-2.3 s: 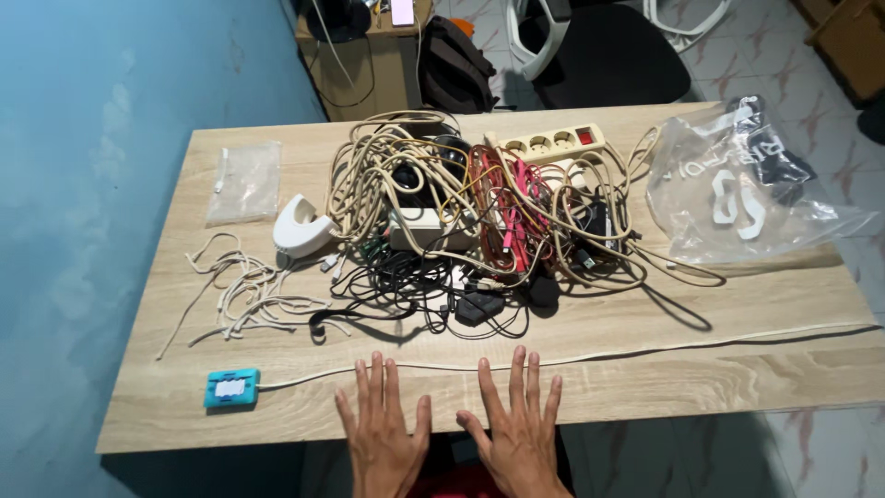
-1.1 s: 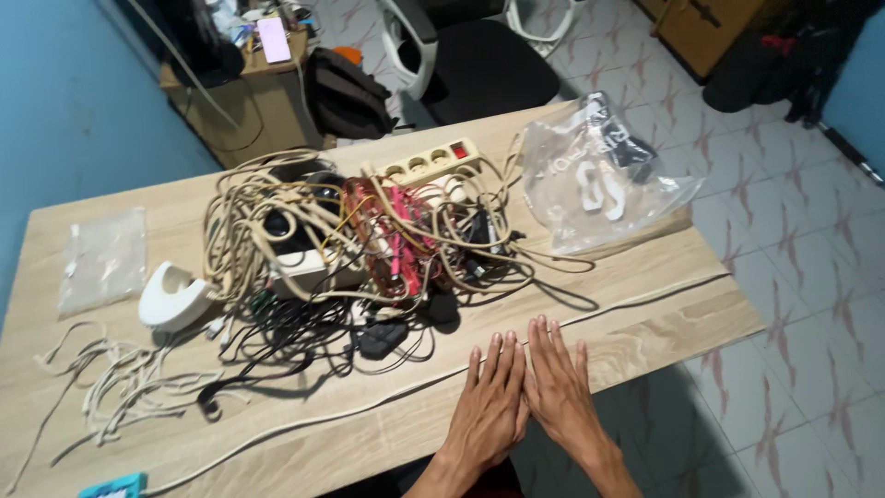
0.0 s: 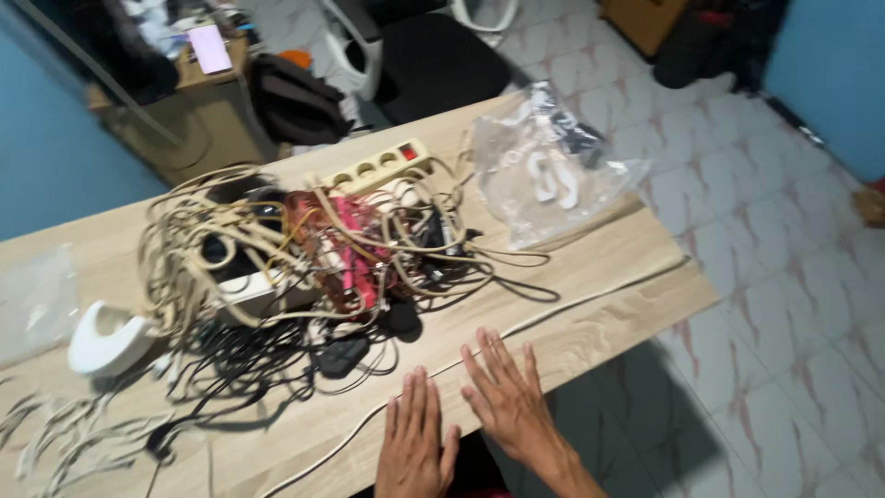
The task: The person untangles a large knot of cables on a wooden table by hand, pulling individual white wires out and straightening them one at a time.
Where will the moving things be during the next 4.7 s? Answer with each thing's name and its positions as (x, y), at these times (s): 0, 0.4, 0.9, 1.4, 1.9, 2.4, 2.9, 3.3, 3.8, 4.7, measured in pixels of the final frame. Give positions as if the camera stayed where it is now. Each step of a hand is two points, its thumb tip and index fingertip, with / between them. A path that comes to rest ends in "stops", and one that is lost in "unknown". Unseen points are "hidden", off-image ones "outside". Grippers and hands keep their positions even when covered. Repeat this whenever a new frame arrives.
white power cord with blue box: (442, 369) (480, 351) (496, 334) (487, 341) (483, 348) (467, 334) (492, 329) (480, 355) (422, 408) (499, 338)
left hand: (455, 429)/(428, 381) (481, 407)/(459, 361) (512, 395)/(495, 346) (530, 388)/(512, 341) (537, 399)/(515, 342) (519, 403)/(478, 349) (499, 377)/(480, 335) (459, 371)/(455, 366) (480, 346)/(480, 341) (239, 476)/(237, 450)
right hand: (467, 392)/(468, 346) (529, 353)/(532, 313) (542, 342)/(543, 305) (536, 343)/(536, 309) (565, 316)/(575, 282) (610, 281)/(634, 253) (516, 315)/(514, 301) (576, 293)/(577, 285) (583, 290)/(589, 285) (585, 291)/(571, 295)

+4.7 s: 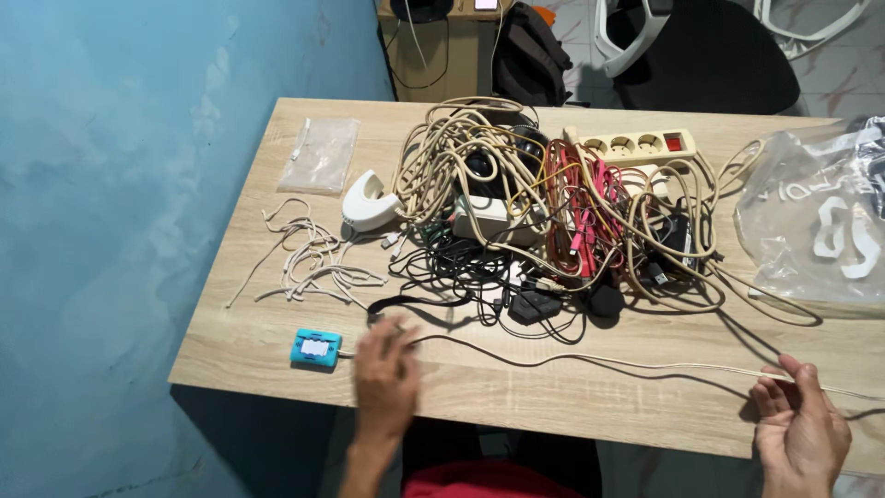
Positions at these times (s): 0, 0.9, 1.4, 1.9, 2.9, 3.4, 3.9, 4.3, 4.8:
white power cord with blue box: (664, 367) (653, 376) (675, 385) (683, 377) (655, 376) (746, 386) (698, 386) (656, 383) (585, 358)
left hand: (409, 353)/(415, 333) (393, 338)/(391, 315) (358, 340)/(372, 322) (372, 338)/(378, 321) (872, 380)/(850, 365) (873, 298)/(854, 290) (682, 271)/(685, 250) (528, 214)/(530, 195) (344, 270)/(345, 268)
right hand: (811, 373)/(784, 368) (810, 377)/(802, 370) (797, 371)/(794, 366) (773, 370)/(810, 354) (753, 378)/(779, 376) (772, 370)/(782, 367) (778, 374)/(781, 365) (768, 372)/(772, 366) (773, 380)/(776, 376)

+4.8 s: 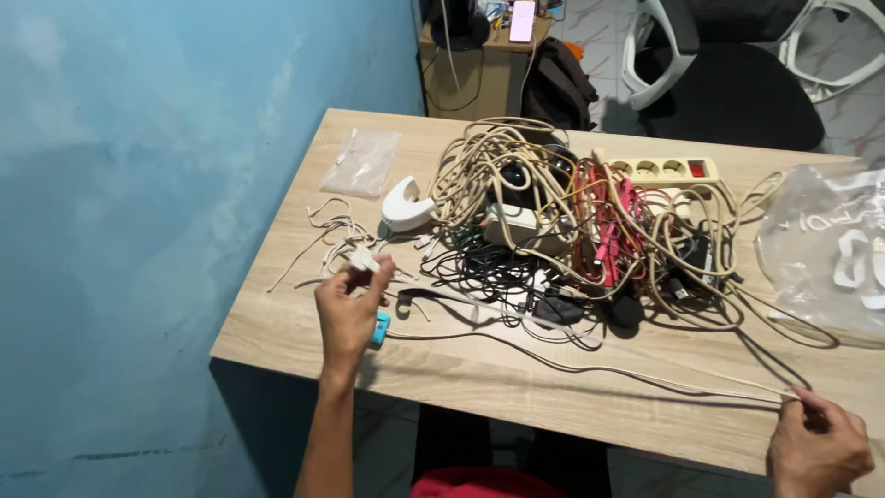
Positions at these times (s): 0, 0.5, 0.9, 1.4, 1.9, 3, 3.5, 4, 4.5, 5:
white power cord with blue box: (608, 368) (589, 366) (594, 368) (585, 358) (592, 371) (602, 366) (605, 368) (587, 364) (600, 360) (590, 355)
left hand: (391, 263)/(391, 263) (376, 312)/(368, 303) (389, 322)/(380, 314) (396, 323)/(389, 319) (385, 326)/(381, 322) (388, 337)/(398, 321) (401, 332)/(400, 324) stops
right hand: (796, 410)/(799, 406) (805, 400)/(806, 397) (807, 386)/(812, 388) (753, 403)/(762, 385) (823, 403)/(826, 400) (822, 395)/(818, 394) (826, 397)/(820, 393) (838, 404)/(827, 392) (866, 379)/(803, 371) (848, 373)/(800, 364)

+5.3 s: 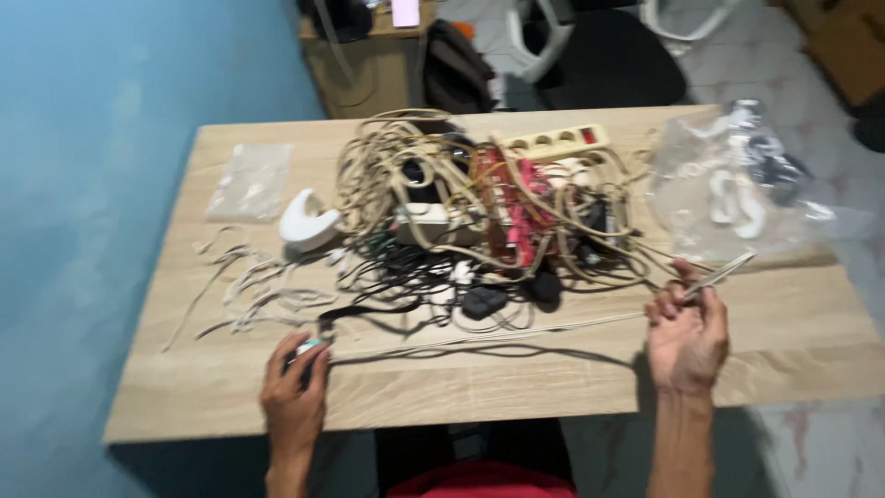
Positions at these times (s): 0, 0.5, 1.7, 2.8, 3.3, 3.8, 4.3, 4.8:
white power cord with blue box: (512, 335) (422, 352) (391, 357) (423, 331) (414, 332) (416, 335) (415, 336) (451, 346)
left hand: (326, 355)/(319, 345) (317, 357)/(318, 342) (328, 364)/(326, 345) (330, 364)/(332, 346) (334, 365)/(335, 347) (338, 370)/(333, 339) (375, 363)/(381, 338) (405, 374)/(405, 367)
right hand: (712, 289)/(680, 263) (487, 327)/(479, 332) (399, 368)/(405, 361) (530, 299)/(519, 314) (515, 284)/(506, 282) (509, 285)/(503, 280) (513, 285)/(504, 281) (555, 298)/(549, 287)

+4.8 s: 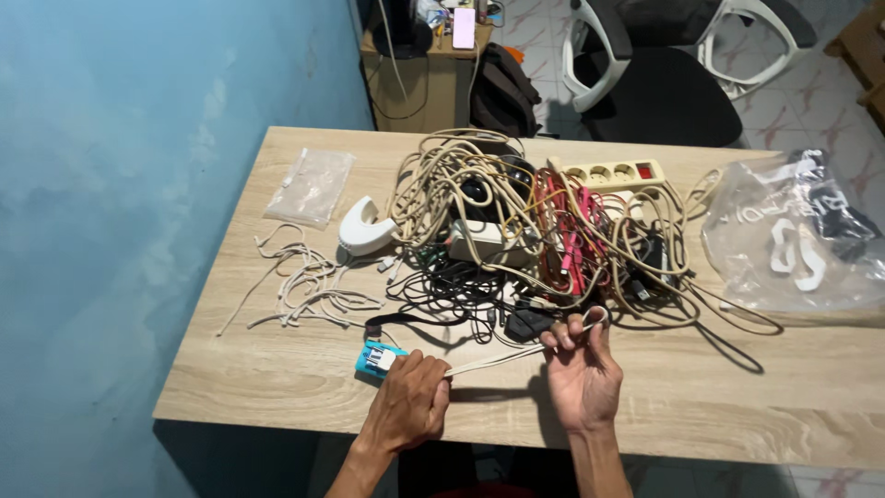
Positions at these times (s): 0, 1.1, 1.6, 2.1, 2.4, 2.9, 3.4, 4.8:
white power cord with blue box: (491, 361) (561, 375) (566, 371) (563, 376) (556, 374) (531, 367) (508, 366) (520, 373)
left hand: (442, 384)/(442, 376) (498, 394)/(493, 359) (491, 378)/(493, 365) (490, 377)/(491, 365) (491, 377)/(492, 366) (489, 375)/(489, 364) (490, 376)/(488, 346) (507, 394)/(503, 359)
right hand: (602, 324)/(597, 312) (656, 348)/(652, 319) (656, 352)/(645, 334) (638, 347)/(624, 327) (659, 343)/(611, 321) (585, 348)/(570, 352) (540, 371)/(534, 359) (554, 392)/(554, 382)

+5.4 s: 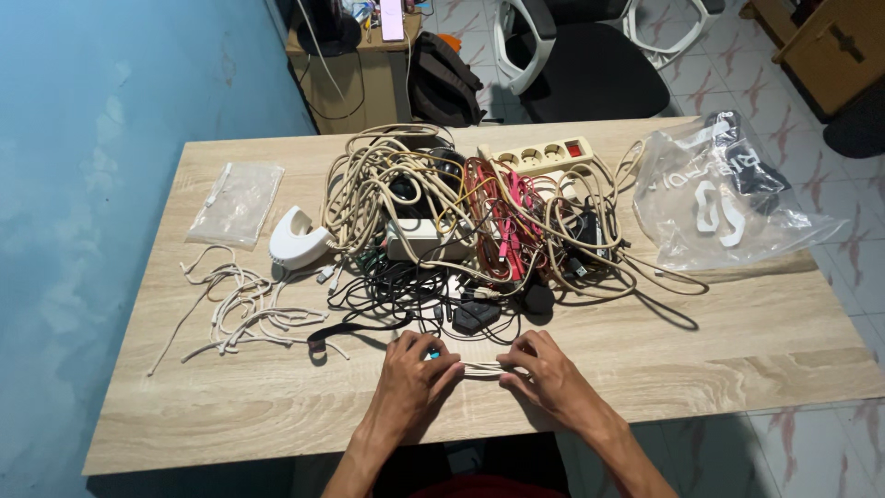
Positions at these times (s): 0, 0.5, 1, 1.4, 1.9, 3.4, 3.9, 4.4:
white power cord with blue box: (477, 367) (477, 365) (474, 360) (478, 348) (482, 348) (385, 350) (322, 350) (238, 354)
left hand: (460, 370)/(456, 362) (460, 368)/(457, 355) (458, 364)/(455, 351) (473, 372)/(457, 336) (480, 369)/(470, 342) (399, 363)/(416, 369) (307, 355)/(341, 383) (226, 357)/(262, 369)
right hand: (502, 379)/(502, 359) (504, 371)/(505, 353) (514, 354)/(505, 346) (511, 341)/(503, 336) (514, 331)/(507, 327) (365, 295)/(388, 321) (284, 296)/(318, 324) (193, 300)/(229, 326)

